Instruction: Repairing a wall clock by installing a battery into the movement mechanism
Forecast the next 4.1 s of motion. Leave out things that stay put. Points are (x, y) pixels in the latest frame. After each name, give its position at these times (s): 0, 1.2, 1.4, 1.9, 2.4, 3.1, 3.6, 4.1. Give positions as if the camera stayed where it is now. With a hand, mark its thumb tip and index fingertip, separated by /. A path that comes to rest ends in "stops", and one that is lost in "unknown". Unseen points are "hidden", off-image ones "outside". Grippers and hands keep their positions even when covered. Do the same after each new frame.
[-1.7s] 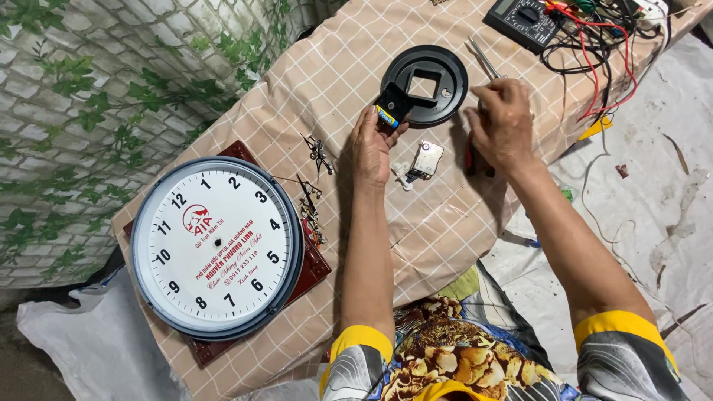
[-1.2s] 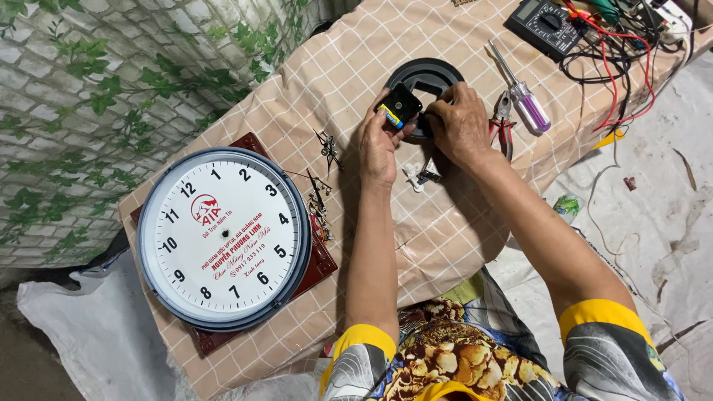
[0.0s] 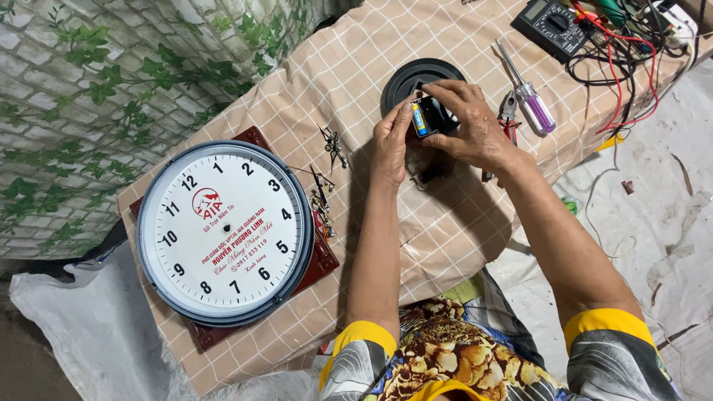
black clock movement with battery: (430, 116) (482, 116) (485, 135) (435, 107) (429, 97) (429, 97) (435, 104) (431, 105)
round black cover with square hole: (423, 97) (430, 92) (432, 85) (417, 75) (425, 89) (431, 101) stops
left hand: (413, 102)/(418, 91) (425, 140)/(421, 101) (420, 124)/(419, 91) (399, 103)/(396, 84) (409, 129)/(412, 95) (416, 123)/(415, 106) (421, 123)/(419, 103) (441, 140)/(417, 98)
right hand: (421, 145)/(424, 85) (461, 129)/(486, 100) (464, 145)/(492, 115) (418, 120)/(441, 83) (464, 117)/(477, 78) (455, 106)/(455, 80) (458, 110)/(455, 88) (455, 114)/(463, 93)

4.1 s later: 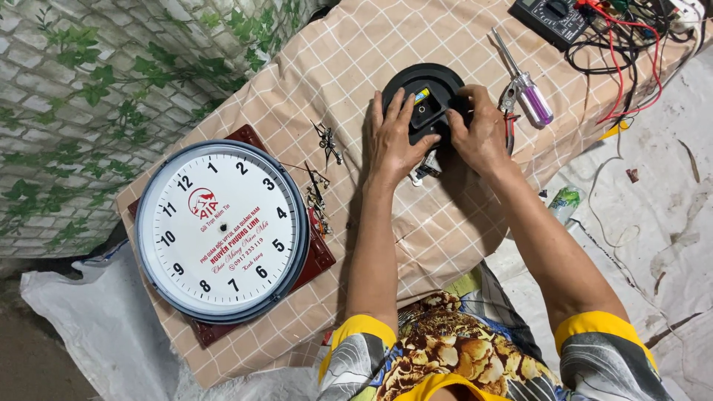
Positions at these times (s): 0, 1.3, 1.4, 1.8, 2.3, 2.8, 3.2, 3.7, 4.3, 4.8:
black clock movement with battery: (423, 107) (418, 112) (419, 113) (418, 113) (417, 111) (432, 110) (428, 111) (434, 117) (480, 169) (458, 215)
round black cover with square hole: (424, 104) (421, 110) (421, 111) (421, 112) (422, 110) (437, 107) (431, 106) (433, 107) (447, 135) (428, 176)
left hand: (438, 138)/(413, 95) (424, 121)/(417, 114) (422, 121)/(417, 114) (415, 119)/(414, 115) (418, 112)/(410, 113) (410, 100)/(412, 91) (419, 107)/(406, 90) (417, 109)/(407, 100) (426, 128)/(418, 121) (416, 174)/(401, 163)
right hand: (451, 111)/(460, 89) (441, 113)/(440, 107) (442, 117)/(439, 107) (453, 128)/(460, 94) (449, 113)/(460, 89) (447, 109)/(452, 100) (440, 103)/(446, 102) (442, 104)/(448, 102) (455, 140)/(465, 132) (438, 183)/(448, 172)

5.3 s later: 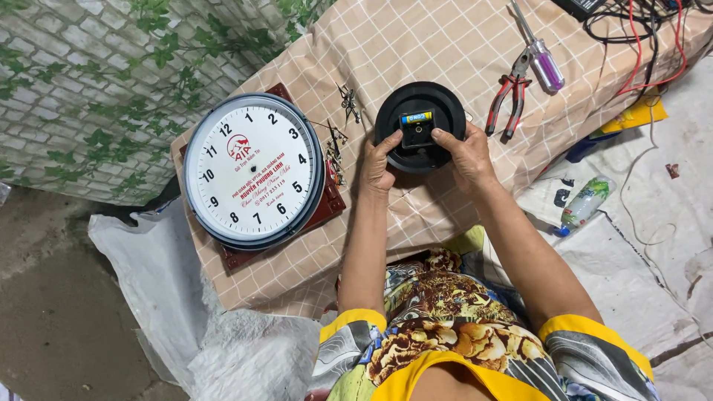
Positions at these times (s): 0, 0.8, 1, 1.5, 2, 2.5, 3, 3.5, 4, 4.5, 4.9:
black clock movement with battery: (418, 128) (402, 133) (391, 132) (393, 138) (395, 143) (397, 148) (411, 145) (407, 148) (427, 144) (419, 155) (418, 158)
round black cover with square hole: (420, 127) (407, 130) (394, 131) (358, 142) (355, 144) (402, 146) (413, 143) (411, 145) (432, 143) (426, 154) (425, 158)
left hand: (410, 123)/(395, 119) (394, 129)/(389, 126) (389, 131)/(391, 131) (350, 150)/(376, 111) (360, 140)/(369, 120) (387, 142)/(386, 131) (394, 138)/(388, 126) (391, 130)/(380, 105) (435, 165)/(418, 115) (430, 174)/(417, 132) (431, 175)/(412, 138)
right hand: (427, 126)/(436, 121) (408, 148)/(421, 137) (394, 175)/(413, 135) (378, 209)/(381, 183) (412, 173)/(411, 161) (434, 149)/(418, 142) (436, 156)/(434, 159) (425, 157)/(421, 150) (470, 142)/(438, 136) (466, 149)/(439, 141) (467, 150)/(436, 139)

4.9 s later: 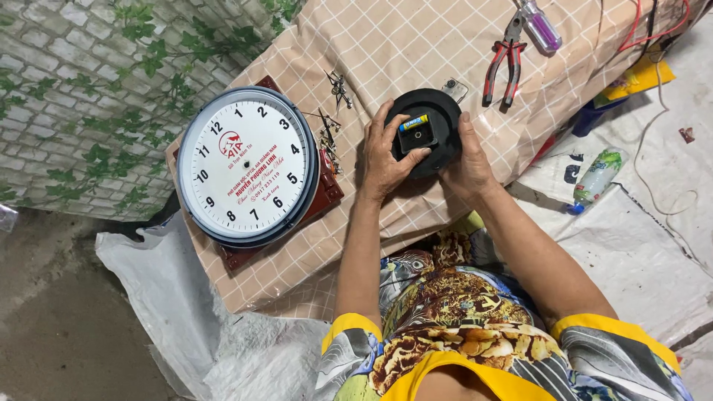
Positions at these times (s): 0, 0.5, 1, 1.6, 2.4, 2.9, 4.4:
round black cover with square hole: (423, 131) (423, 132) (422, 133) (413, 127) (395, 126) (385, 125) (416, 141)
left hand: (431, 150)/(408, 113) (431, 151)/(410, 113) (433, 149)/(411, 115) (422, 146)/(406, 109) (405, 141)/(385, 110) (390, 138)/(375, 114) (426, 161)/(413, 125)
right hand: (467, 117)/(433, 111) (466, 120)/(433, 114) (462, 131)/(435, 123) (451, 131)/(429, 132) (419, 143)/(417, 117) (409, 151)/(407, 131) (427, 144)/(426, 134)

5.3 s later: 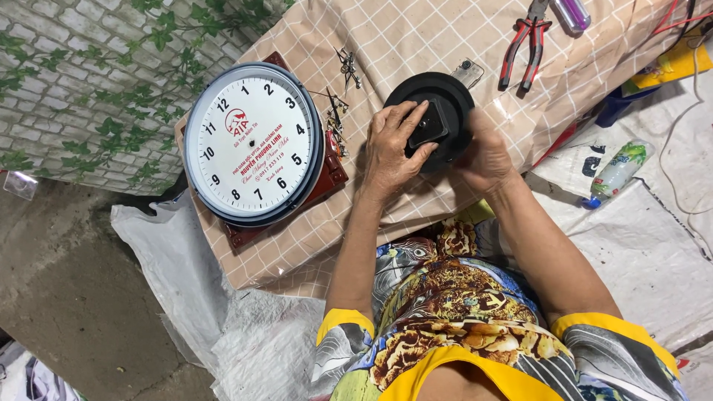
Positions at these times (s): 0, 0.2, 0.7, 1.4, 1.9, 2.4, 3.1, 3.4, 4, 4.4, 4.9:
black clock movement with battery: (427, 124) (424, 123) (425, 122) (437, 97) (435, 114) (429, 114) (449, 111) (481, 105) (444, 120) (432, 111) (431, 112)
round black cover with square hole: (429, 120) (432, 122) (427, 120) (427, 112) (433, 119) (427, 118) (416, 118) (390, 93) (415, 33) (427, 26) (421, 25)
left hand: (435, 144)/(426, 104) (434, 140)/(413, 95) (416, 120)/(403, 104) (380, 109)/(384, 93) (411, 122)/(409, 109) (414, 122)/(406, 110) (395, 116)/(391, 107) (370, 91)/(369, 85) (392, 37)/(380, 33) (405, 36)/(382, 29) (443, 135)/(420, 82)
right hand: (468, 108)/(444, 111) (445, 121)/(442, 123) (445, 113)/(440, 113) (437, 125)/(436, 103) (437, 141)/(422, 134) (435, 141)/(418, 125) (455, 125)/(459, 114) (480, 124)/(486, 115) (437, 140)/(444, 130) (434, 132)/(426, 120) (458, 139)/(453, 131)

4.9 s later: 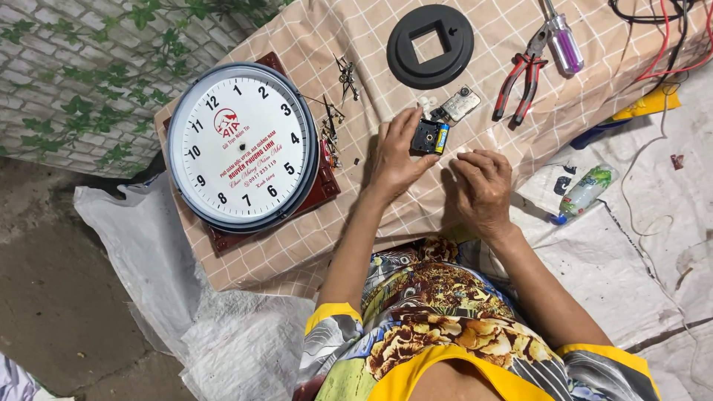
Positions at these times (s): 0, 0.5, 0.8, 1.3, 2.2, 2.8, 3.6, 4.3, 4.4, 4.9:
black clock movement with battery: (429, 137) (420, 140) (409, 137) (409, 139) (419, 137) (421, 137) (432, 121) (442, 111) stops
small shiny square plate: (460, 105) (460, 105) (454, 99) (456, 97) (465, 88) (476, 74) stops
small black plastic piece: (439, 114) (439, 114) (439, 114) (439, 114) (439, 114) (439, 114) (461, 89) (475, 95) (472, 97) (463, 105)
left hand: (438, 160)/(421, 107) (438, 158)/(410, 119) (430, 152)/(394, 120) (418, 154)/(395, 115) (435, 153)/(402, 122) (427, 155)/(406, 123) (442, 140)/(424, 113) (449, 130)/(427, 97) stops
right hand: (453, 169)/(449, 161) (462, 144)/(458, 137) (449, 118)/(449, 103) (451, 111)/(468, 85) (468, 92)/(470, 80) (492, 59)/(505, 45) (466, 90)/(462, 82) (473, 103)/(482, 76) (471, 108)/(481, 75) (458, 108)/(467, 94)

